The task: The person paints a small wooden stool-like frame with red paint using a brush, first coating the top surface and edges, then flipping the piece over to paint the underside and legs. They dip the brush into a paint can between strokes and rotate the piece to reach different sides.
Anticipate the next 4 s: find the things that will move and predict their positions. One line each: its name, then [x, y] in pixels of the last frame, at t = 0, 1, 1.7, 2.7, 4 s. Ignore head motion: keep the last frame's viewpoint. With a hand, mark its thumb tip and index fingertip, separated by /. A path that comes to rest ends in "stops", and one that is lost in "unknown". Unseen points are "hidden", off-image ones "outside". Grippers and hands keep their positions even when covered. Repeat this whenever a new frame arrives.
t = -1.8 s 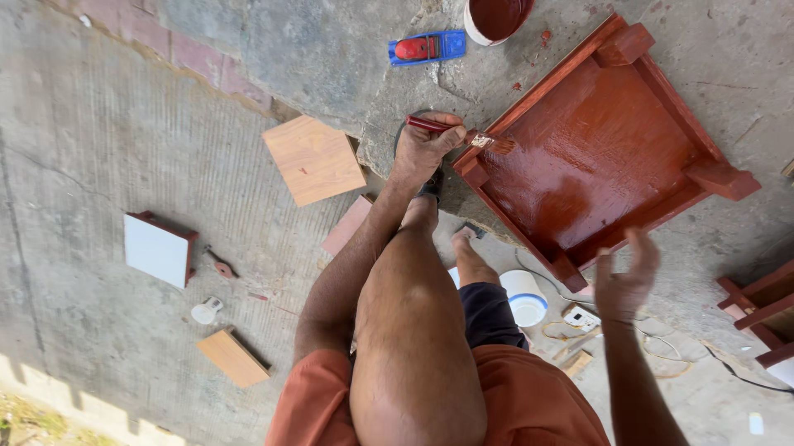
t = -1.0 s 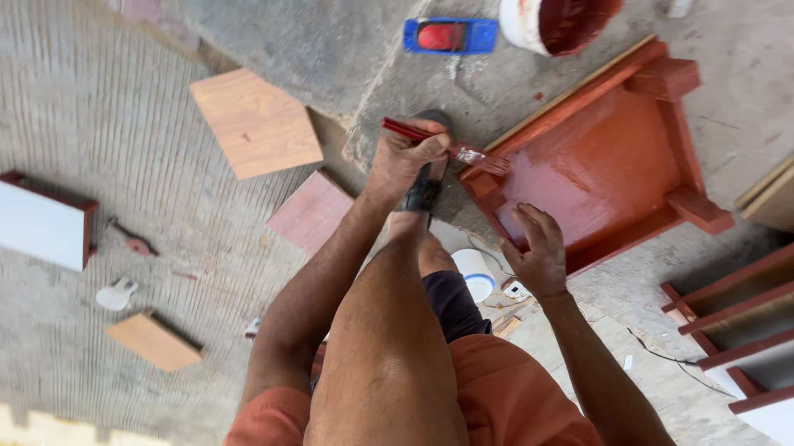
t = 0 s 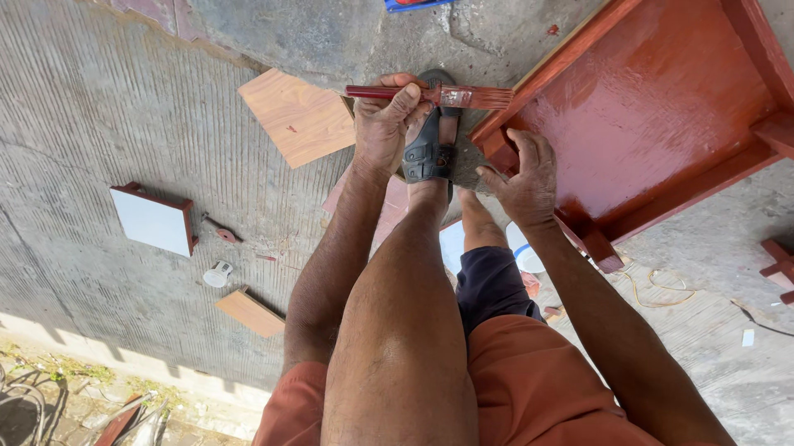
red-handled paintbrush: [428, 94] [444, 84] hidden outside outside
small red wooden stool with wood-grain top: [645, 111] outside outside outside outside
left hand: [409, 89]/[409, 80] [420, 80]/[420, 68] unknown
right hand: [479, 171]/[510, 131] outside outside outside outside

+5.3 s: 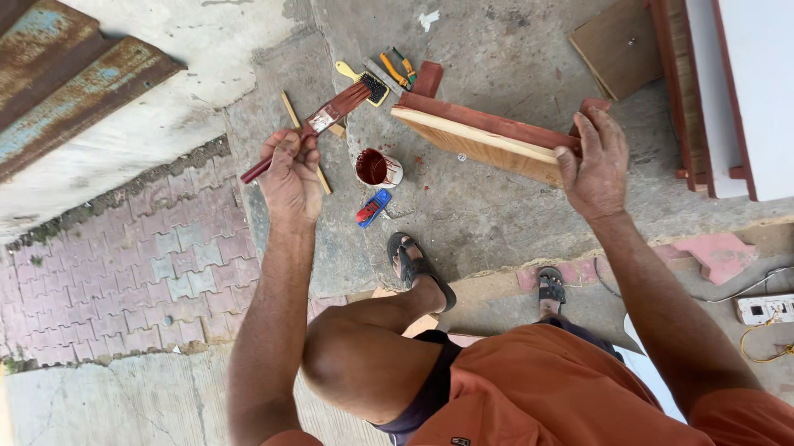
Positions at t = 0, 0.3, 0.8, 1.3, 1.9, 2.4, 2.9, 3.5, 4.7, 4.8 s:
red-handled paintbrush: [308, 130] [413, 130] [525, 181] [522, 188] [472, 177] [477, 178] [479, 171] [380, 143] stops
left hand: [288, 139]/[285, 135] [397, 136]/[393, 128] [515, 190]/[509, 181] [511, 196]/[505, 188] [490, 185]/[486, 180] [484, 180]/[479, 177] [462, 166]/[454, 163] [399, 142]/[395, 139] [386, 140]/[381, 133] [396, 151]/[391, 141]
right hand: [557, 153]/[579, 117] [544, 172]/[596, 126] [551, 182]/[591, 139] [553, 181]/[589, 137] [555, 180]/[590, 137] [562, 176]/[596, 134] stops

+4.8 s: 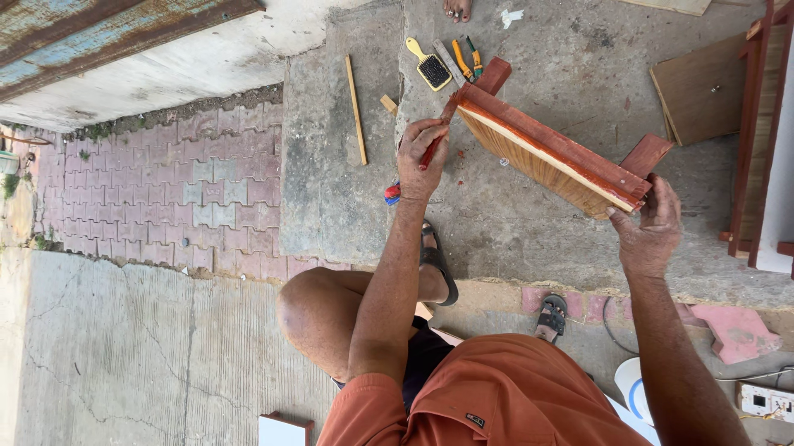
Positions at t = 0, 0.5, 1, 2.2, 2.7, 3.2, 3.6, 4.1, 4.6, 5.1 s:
red-handled paintbrush: [439, 129] [438, 130] [448, 140] [446, 138] [456, 139] [497, 172] [492, 165] [511, 184] [539, 203] [542, 195]
left hand: [448, 137]/[446, 126] [450, 146]/[444, 137] [459, 155]/[456, 148] [459, 157]/[454, 150] [467, 156]/[464, 150] [500, 187]/[498, 179] [497, 181]/[495, 174] [506, 181]/[503, 174] [544, 213]/[541, 206] [555, 216]/[554, 207]

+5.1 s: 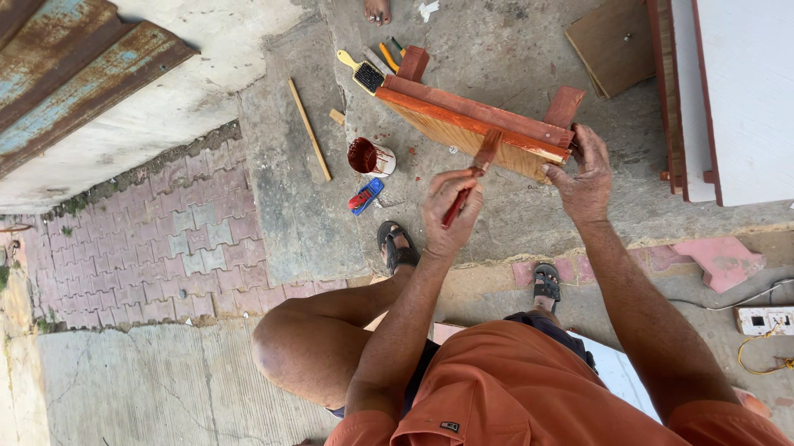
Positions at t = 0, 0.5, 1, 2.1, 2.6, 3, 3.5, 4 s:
red-handled paintbrush: [473, 177] [530, 213] [533, 198] [457, 136] [461, 151] [478, 160] [519, 173] [488, 162]
left hand: [490, 195]/[486, 186] [527, 221]/[522, 212] [536, 218]/[535, 207] [461, 142]/[459, 135] [473, 158]/[467, 148] [483, 168]/[479, 159] [518, 186]/[515, 174] [484, 171]/[481, 162]
right hand: [544, 167]/[577, 127] [542, 169]/[573, 128] [542, 173]/[572, 132] [538, 180]/[569, 139] stops

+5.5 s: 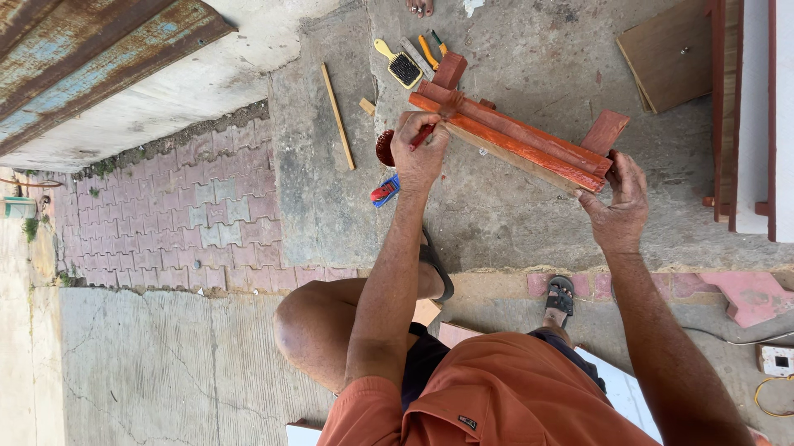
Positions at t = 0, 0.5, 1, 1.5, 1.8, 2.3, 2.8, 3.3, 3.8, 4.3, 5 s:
red-handled paintbrush: [437, 121] [428, 126] [576, 141] [574, 136] [581, 133] [594, 128] [608, 120] [613, 121] [599, 137] [617, 138] [471, 77]
left hand: [442, 129]/[438, 121] [435, 128]/[432, 122] [588, 144]/[581, 137] [588, 132]/[577, 126] [593, 131]/[582, 128] [608, 128]/[600, 121] [625, 113]/[610, 114] [631, 117]/[620, 111] [610, 136]/[603, 127] [635, 134]/[627, 125] [484, 82]/[475, 72]
right hand: [577, 192]/[615, 154] [573, 197]/[615, 157] [565, 197]/[606, 158] [563, 195]/[604, 156] [560, 199]/[603, 158] [560, 198]/[601, 158] [557, 199]/[598, 158] [557, 199]/[598, 159] [554, 202]/[596, 161] [554, 201]/[595, 160] [569, 203]/[608, 162]

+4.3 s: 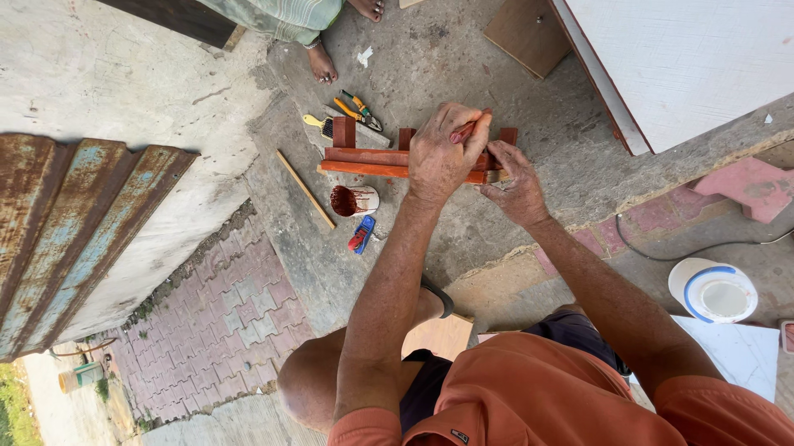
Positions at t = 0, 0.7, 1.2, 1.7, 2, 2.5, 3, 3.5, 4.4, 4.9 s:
red-handled paintbrush: [471, 128] [337, 132] [331, 212] [332, 209] [326, 219] [282, 216] [415, 141] [440, 140] [447, 146] [413, 168]
small red wooden stool with wood-grain top: [407, 161] [423, 160] [450, 150] [465, 146] [450, 153] [420, 155] [415, 162] stops
left hand: [483, 118]/[471, 115] [348, 132]/[337, 128] [334, 205]/[330, 204] [335, 196]/[332, 194] [316, 220]/[315, 221] [268, 227]/[267, 226] [409, 147]/[403, 141] [441, 146]/[434, 139] [448, 153]/[441, 146] [415, 171]/[408, 164]
right hand: [477, 191]/[489, 143] [491, 186]/[500, 141] [519, 181]/[524, 142] [534, 181]/[544, 140] [522, 180]/[531, 136] [499, 184]/[510, 137] [488, 194]/[496, 146] stops

